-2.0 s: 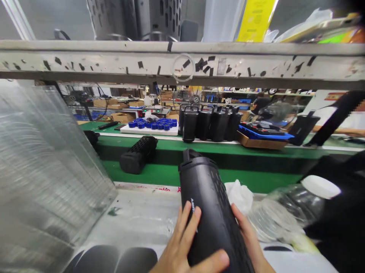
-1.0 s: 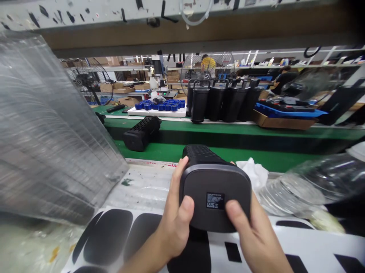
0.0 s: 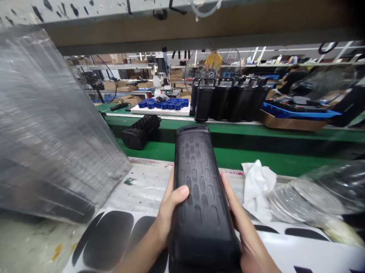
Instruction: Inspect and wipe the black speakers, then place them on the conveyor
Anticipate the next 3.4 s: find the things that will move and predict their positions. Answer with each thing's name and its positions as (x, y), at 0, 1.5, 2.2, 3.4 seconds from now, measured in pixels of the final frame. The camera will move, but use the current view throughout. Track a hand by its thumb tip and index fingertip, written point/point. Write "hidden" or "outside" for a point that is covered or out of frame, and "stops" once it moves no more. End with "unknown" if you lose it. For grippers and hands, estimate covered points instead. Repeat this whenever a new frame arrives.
black speaker with handle: (200, 199) (220, 200) (211, 205) (194, 178)
left hand: (188, 184)/(192, 167) (197, 192)/(200, 169) (205, 216)/(203, 174) (191, 191)/(185, 168)
right hand: (233, 225)/(222, 177) (233, 202)/(210, 195) (218, 228)/(212, 178) (202, 234)/(213, 175)

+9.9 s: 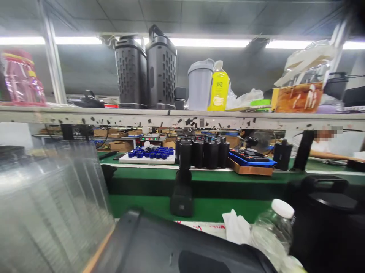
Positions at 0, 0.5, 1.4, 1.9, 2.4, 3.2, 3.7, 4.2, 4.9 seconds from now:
black speaker with handle: hidden (196, 224) (190, 216) (201, 223) (193, 217) (190, 219) (196, 216) (190, 225) (183, 219)
white wiping cloth: (237, 227) (237, 227) (237, 227) (237, 227) (237, 227) (237, 227) (237, 227) (237, 227) (210, 243)

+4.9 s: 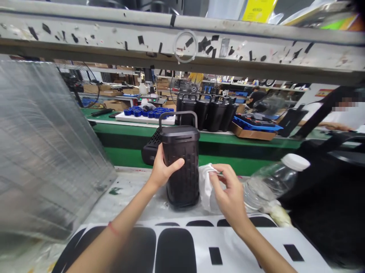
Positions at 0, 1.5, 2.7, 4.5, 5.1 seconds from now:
black speaker with handle: (181, 167) (179, 163) (183, 167) (189, 172) (188, 173)
white wiping cloth: (208, 187) (189, 199) (198, 201) (221, 197) (221, 197)
left hand: (184, 159)/(173, 144) (177, 149)/(169, 141) (184, 159)/(174, 142) (195, 176)/(185, 141) (194, 182)/(186, 140)
right hand: (209, 172)/(205, 170) (184, 192)/(191, 172) (195, 194)/(192, 188) (236, 180)/(232, 176) (231, 160)/(229, 134)

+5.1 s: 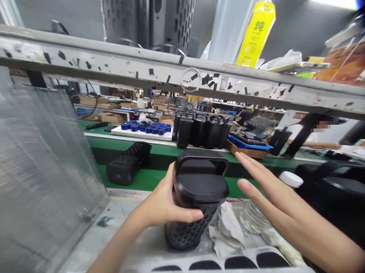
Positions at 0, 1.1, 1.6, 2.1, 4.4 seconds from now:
black speaker with handle: (195, 203) (198, 201) (194, 204) (194, 207) (217, 207)
white wiping cloth: (226, 230) (226, 230) (226, 230) (230, 198) hidden
left hand: (203, 216)/(191, 164) (203, 222)/(189, 165) (202, 201)/(188, 164) (202, 201)/(188, 164) (212, 258)/(203, 173)
right hand: (240, 189)/(234, 160) (211, 200)/(221, 157) (225, 193)/(222, 196) (227, 187)/(219, 186) unknown

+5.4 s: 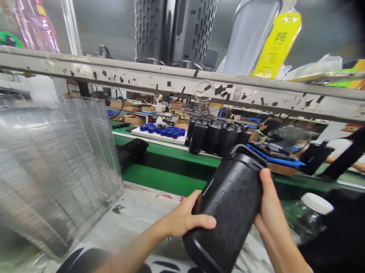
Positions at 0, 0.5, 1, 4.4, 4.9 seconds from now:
black speaker with handle: (228, 209) (189, 188) (190, 196) (178, 161) (178, 161)
black speaker with handle: hidden hidden hidden (237, 234) (190, 212)
left hand: (215, 221)/(213, 193) (180, 176)/(193, 185) (187, 185)/(187, 189) (199, 213)/(218, 191) (187, 169)/(198, 178)
right hand: (261, 167)/(245, 167) (201, 206)/(202, 179) (205, 219)/(195, 194) unknown

